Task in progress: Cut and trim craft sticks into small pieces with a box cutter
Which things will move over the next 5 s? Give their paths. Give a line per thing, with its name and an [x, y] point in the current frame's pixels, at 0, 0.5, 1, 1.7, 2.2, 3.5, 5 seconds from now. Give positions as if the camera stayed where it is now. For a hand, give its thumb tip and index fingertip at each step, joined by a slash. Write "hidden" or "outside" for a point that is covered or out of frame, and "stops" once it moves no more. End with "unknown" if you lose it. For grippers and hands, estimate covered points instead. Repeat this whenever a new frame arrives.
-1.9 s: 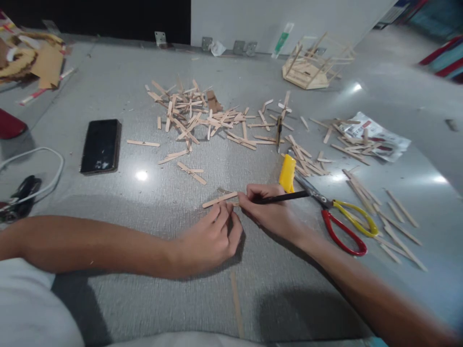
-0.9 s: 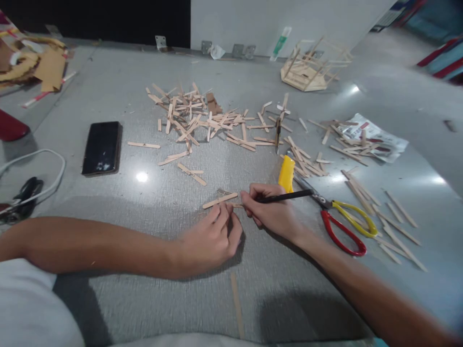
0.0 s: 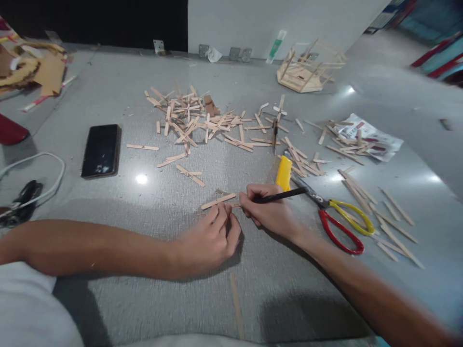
black pen: [279, 196] [284, 195] [294, 206] [229, 147] stops
yellow box cutter: [284, 173] [284, 173] [284, 173] [283, 178] [302, 160] [291, 211] [283, 221]
pen-marked craft stick: [234, 206] [234, 207] [230, 217] [236, 217] [234, 209] stops
notched craft stick: [218, 200] [218, 200] [218, 200] [218, 200] [219, 194] [225, 187] [225, 187]
left hand: [233, 236]/[235, 214] [233, 236]/[235, 215] [221, 250]/[226, 232] [214, 234]/[230, 219] [215, 227]/[232, 205] [229, 228]/[227, 196] [235, 234]/[227, 196]
right hand: [235, 196]/[252, 212] [236, 193]/[254, 209] [253, 181]/[265, 197] [285, 174]/[268, 155] [285, 165]/[281, 156] [240, 198]/[245, 207] [235, 199]/[247, 214]

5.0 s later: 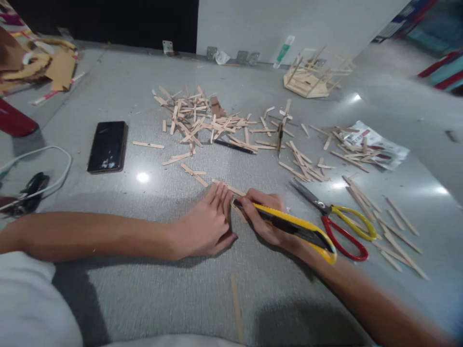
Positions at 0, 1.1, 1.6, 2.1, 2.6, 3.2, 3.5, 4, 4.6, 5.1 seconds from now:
yellow box cutter: [288, 224] [290, 220] [287, 225] [290, 233] [289, 223] [287, 225] [293, 228] [289, 222] [286, 227] [290, 229]

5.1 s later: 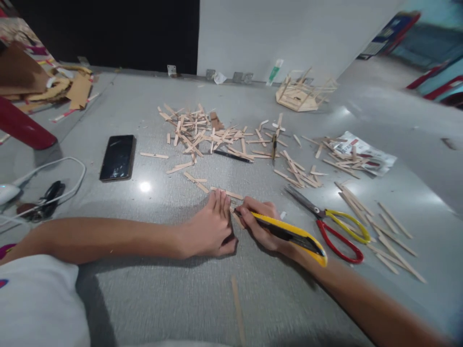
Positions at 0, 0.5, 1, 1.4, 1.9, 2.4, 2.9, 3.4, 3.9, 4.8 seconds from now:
yellow box cutter: [284, 230] [281, 227] [282, 223] [278, 224] [279, 223] [277, 222] [279, 223] [278, 219] [280, 225] [282, 225]

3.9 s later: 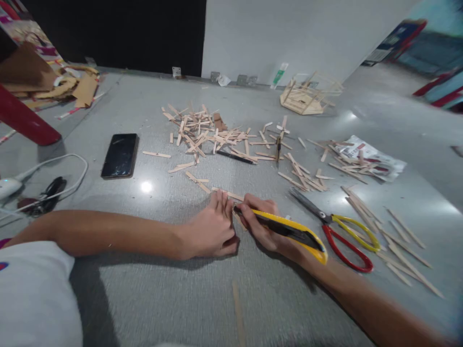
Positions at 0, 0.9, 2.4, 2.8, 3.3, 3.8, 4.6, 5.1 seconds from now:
yellow box cutter: [285, 228] [287, 228] [281, 225] [281, 228] hidden hidden [298, 230] [316, 217]
pen-marked craft stick: [237, 213] [236, 214] [234, 213] [234, 214] [234, 212] [234, 214] [233, 218] [267, 190]
left hand: [237, 238]/[232, 205] [237, 238]/[231, 205] [238, 239]/[230, 207] [240, 244]/[228, 214] [241, 243]/[227, 211] [241, 244]/[226, 211] [219, 211]/[219, 210] [256, 197]/[246, 209]

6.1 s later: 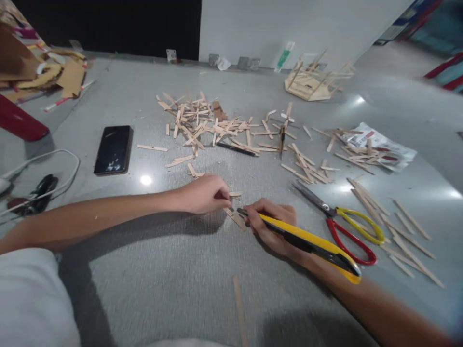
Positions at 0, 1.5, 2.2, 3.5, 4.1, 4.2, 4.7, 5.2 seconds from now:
yellow box cutter: [302, 240] [290, 231] [291, 228] [293, 232] [298, 216] [297, 216] [294, 220] [294, 221]
pen-marked craft stick: [234, 216] [229, 215] [229, 213] [229, 214] [232, 197] [232, 197] [237, 203] [238, 207]
notched craft stick: [229, 195] [229, 195] [221, 187] stops
left hand: [234, 206]/[224, 214] [223, 206]/[216, 215] [228, 208]/[218, 215] [230, 208]/[218, 213] [222, 214]/[227, 205] [225, 217]/[232, 205] stops
right hand: [246, 209]/[247, 220] [239, 214]/[238, 216] [238, 215]/[239, 214] [238, 208]/[249, 223] [245, 199]/[250, 210] [246, 198]/[251, 210] [242, 201]/[248, 211] [244, 200]/[247, 212]

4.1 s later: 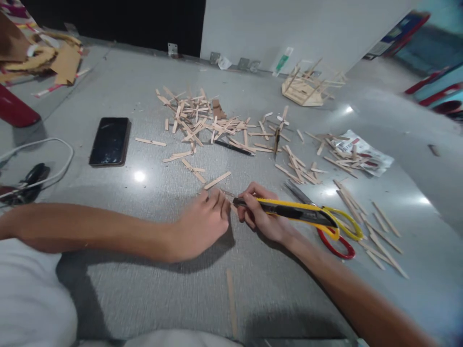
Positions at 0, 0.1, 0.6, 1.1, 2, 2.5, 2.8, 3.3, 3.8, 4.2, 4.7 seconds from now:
yellow box cutter: [289, 212] [288, 212] [285, 216] [286, 217] [285, 217] [286, 217] [284, 216] [281, 225] [289, 220] [286, 222] [284, 217]
pen-marked craft stick: [228, 194] [228, 194] [232, 199] [234, 203] stops
left hand: [218, 209]/[222, 201] [220, 212]/[227, 201] [222, 216]/[231, 200] [223, 214]/[230, 199] stops

